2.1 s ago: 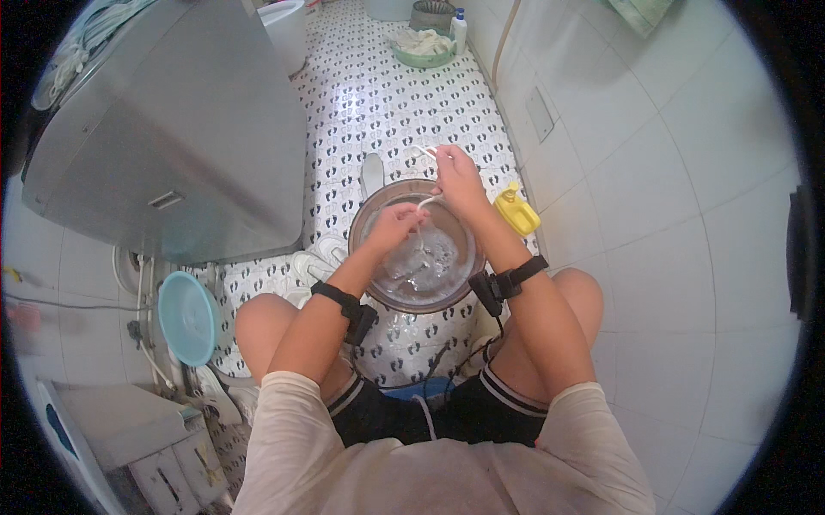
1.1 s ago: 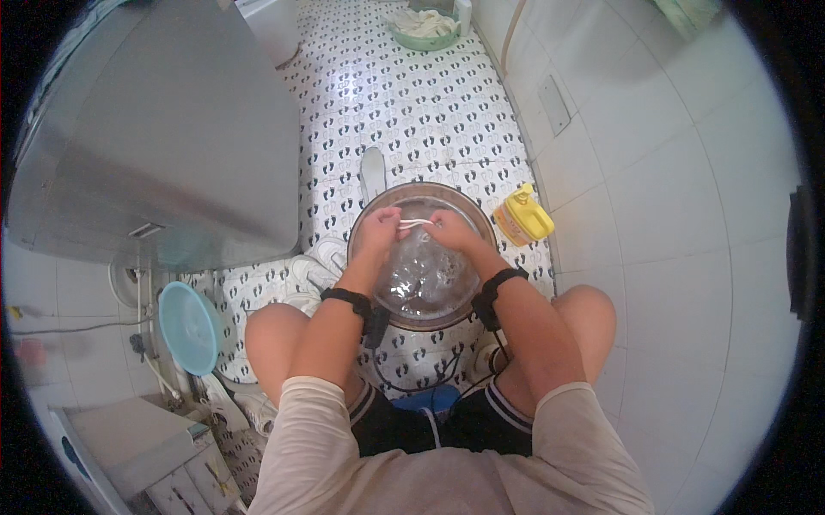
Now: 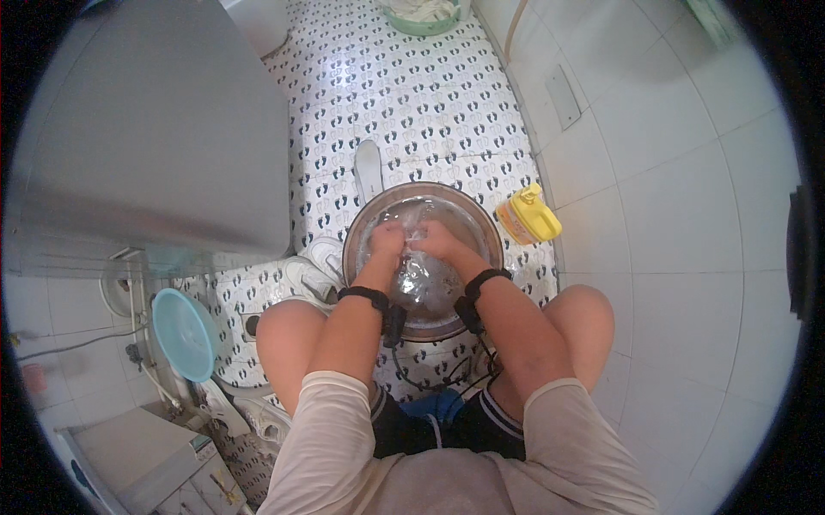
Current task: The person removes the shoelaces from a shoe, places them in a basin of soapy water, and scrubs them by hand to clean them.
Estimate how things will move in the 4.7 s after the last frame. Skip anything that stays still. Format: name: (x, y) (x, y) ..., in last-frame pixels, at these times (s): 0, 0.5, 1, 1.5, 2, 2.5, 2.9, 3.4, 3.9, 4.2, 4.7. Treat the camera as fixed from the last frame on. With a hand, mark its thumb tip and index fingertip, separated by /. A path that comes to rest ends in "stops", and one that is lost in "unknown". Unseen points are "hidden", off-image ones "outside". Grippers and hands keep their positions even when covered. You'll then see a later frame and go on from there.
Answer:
white shoelaces: (412, 238) (411, 231) (409, 244) (415, 247) (412, 236) (407, 234) (411, 210) (413, 232) (414, 246) (419, 255) (418, 253)
left hand: (402, 231)/(403, 227) (391, 221)/(393, 218) (397, 238)/(394, 232) (410, 246)/(417, 241) (387, 238)/(390, 227) (394, 216)/(406, 220) (389, 215)/(410, 224) (387, 208)/(401, 215) (406, 235)/(409, 238) (406, 236)/(406, 235) (415, 246)/(414, 247)
right hand: (408, 241)/(405, 232) (421, 217)/(419, 217) (418, 245)/(432, 236) (410, 268)/(413, 249) (413, 243)/(419, 242) (402, 224)/(403, 234) (414, 201)/(408, 203) (415, 222)/(410, 226) (415, 259)/(417, 250) (420, 279)/(419, 271) (413, 259)/(411, 257)

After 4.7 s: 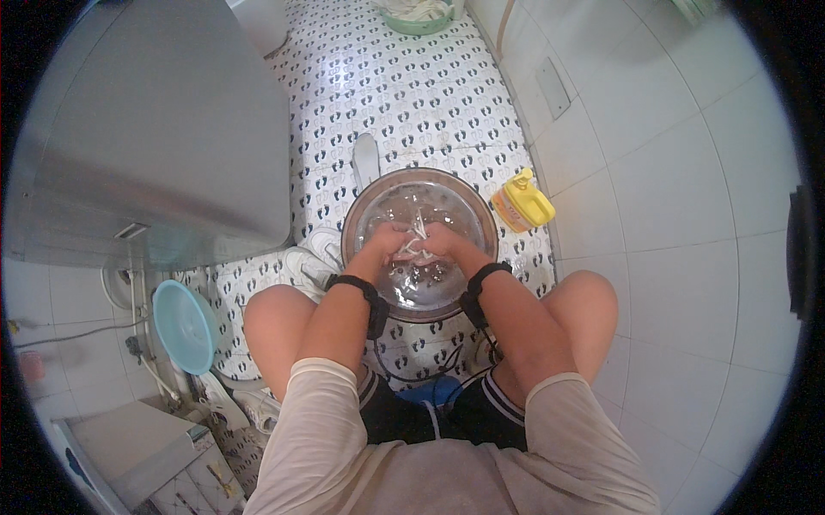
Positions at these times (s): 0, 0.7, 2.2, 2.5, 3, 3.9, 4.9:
left hand: (414, 233)/(413, 235) (407, 229)/(404, 242) (411, 218)/(415, 216) (409, 227)/(414, 224) (410, 229)/(422, 225) (405, 228)/(402, 228) (405, 234)/(411, 234)
right hand: (412, 245)/(410, 243) (417, 221)/(416, 237) (427, 218)/(424, 224) (434, 226)/(434, 229) (411, 240)/(409, 233) (415, 224)/(413, 236) (413, 234)/(413, 238)

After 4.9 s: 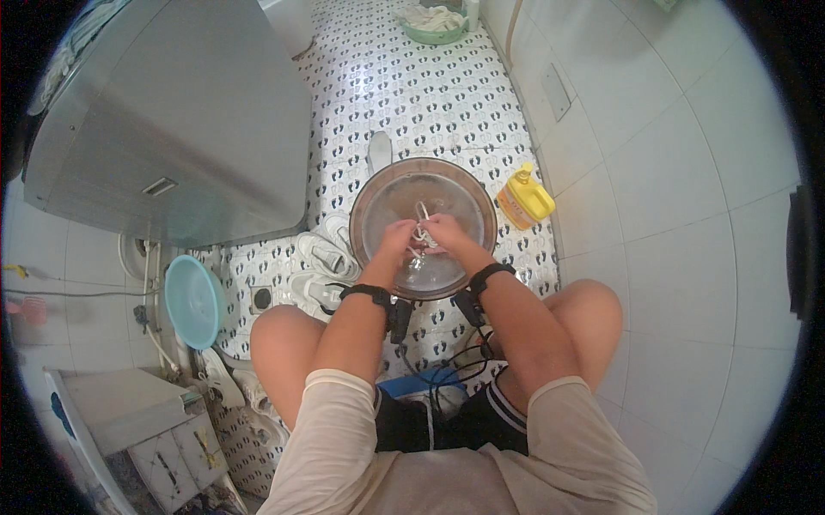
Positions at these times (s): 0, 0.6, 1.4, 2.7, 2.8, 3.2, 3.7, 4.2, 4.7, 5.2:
white shoelaces: (421, 232) (424, 231) (419, 217) (419, 213) (418, 212) (424, 211) (425, 217) (417, 221) (417, 217) (425, 214)
left hand: (413, 223)/(419, 224) (402, 222)/(403, 222) (408, 209)/(410, 209) (413, 207)/(417, 211) (412, 208)/(416, 210) (407, 211)/(411, 209) (417, 195)/(430, 206) (413, 206)/(421, 209) (409, 199)/(418, 207) (424, 204)/(429, 201)
right hand: (420, 222)/(420, 227) (424, 226)/(426, 221) (424, 212)/(434, 210) (408, 219)/(410, 218) (409, 218)/(411, 217) (437, 198)/(434, 197) (424, 198)/(426, 202) (416, 205)/(423, 212) (421, 196)/(413, 212) (421, 198)/(418, 210)

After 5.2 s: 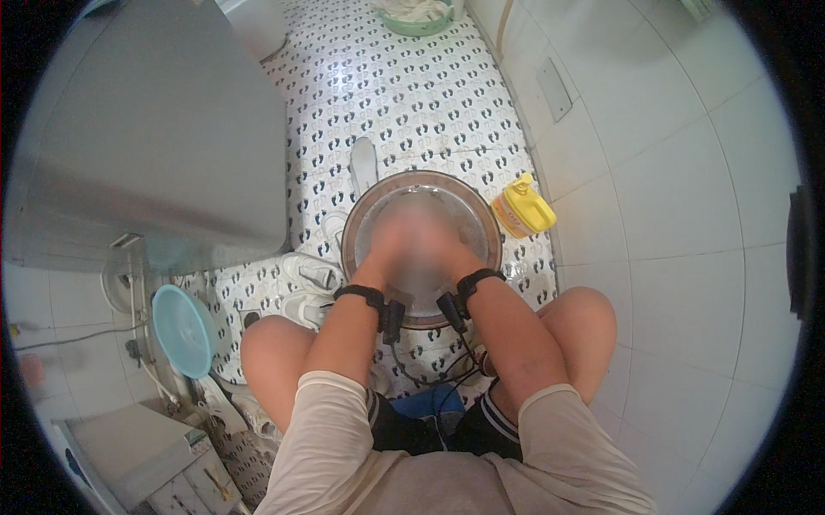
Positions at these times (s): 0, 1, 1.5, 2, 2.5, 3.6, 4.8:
left hand: (412, 219)/(418, 215) (403, 215)/(401, 203) (399, 211)/(401, 216) (396, 209)/(409, 218) (408, 215)/(414, 217) (401, 218)/(408, 219) (410, 215)/(415, 227)
right hand: (409, 213)/(406, 225) (412, 227)/(411, 231) (404, 224)/(414, 230) (398, 224)/(408, 210) (432, 215)/(434, 218) (423, 222)/(423, 226) (418, 211)/(422, 229)

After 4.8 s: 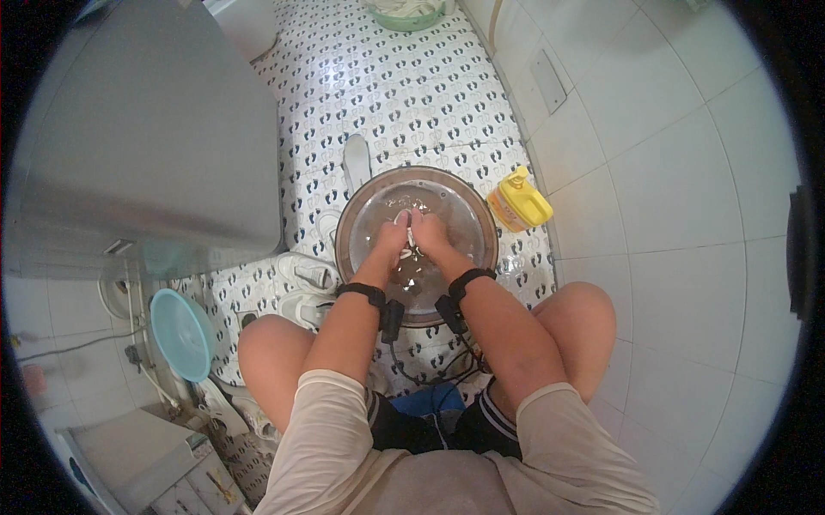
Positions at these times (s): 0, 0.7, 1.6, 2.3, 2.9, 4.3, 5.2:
right hand: (413, 207)/(418, 225) (399, 223)/(401, 227) (411, 216)/(416, 218) (400, 216)/(400, 236) (404, 214)/(402, 222) (400, 220)/(403, 230) (408, 221)/(411, 228)

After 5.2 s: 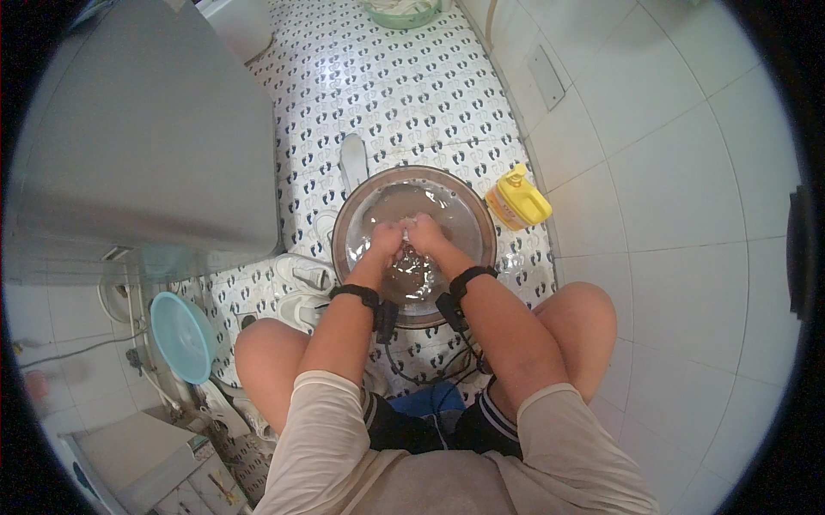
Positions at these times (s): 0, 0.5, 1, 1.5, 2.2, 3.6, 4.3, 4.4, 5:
white shoelaces: (406, 234) (405, 236) (405, 239) (412, 234) (404, 222) (424, 193) (411, 204) (408, 201) (412, 197)
left hand: (402, 221)/(407, 234) (402, 218)/(407, 240) (403, 221)/(406, 232) (401, 217)/(410, 234) (393, 213)/(401, 212) (395, 186)/(415, 193) (397, 181)/(414, 189) stops
right hand: (406, 221)/(409, 228) (404, 218)/(411, 232) (405, 226)/(411, 241) (414, 213)/(418, 227) (407, 217)/(403, 216) (419, 187)/(418, 201) (411, 185)/(403, 204) (408, 184)/(399, 203) (411, 175)/(409, 195)

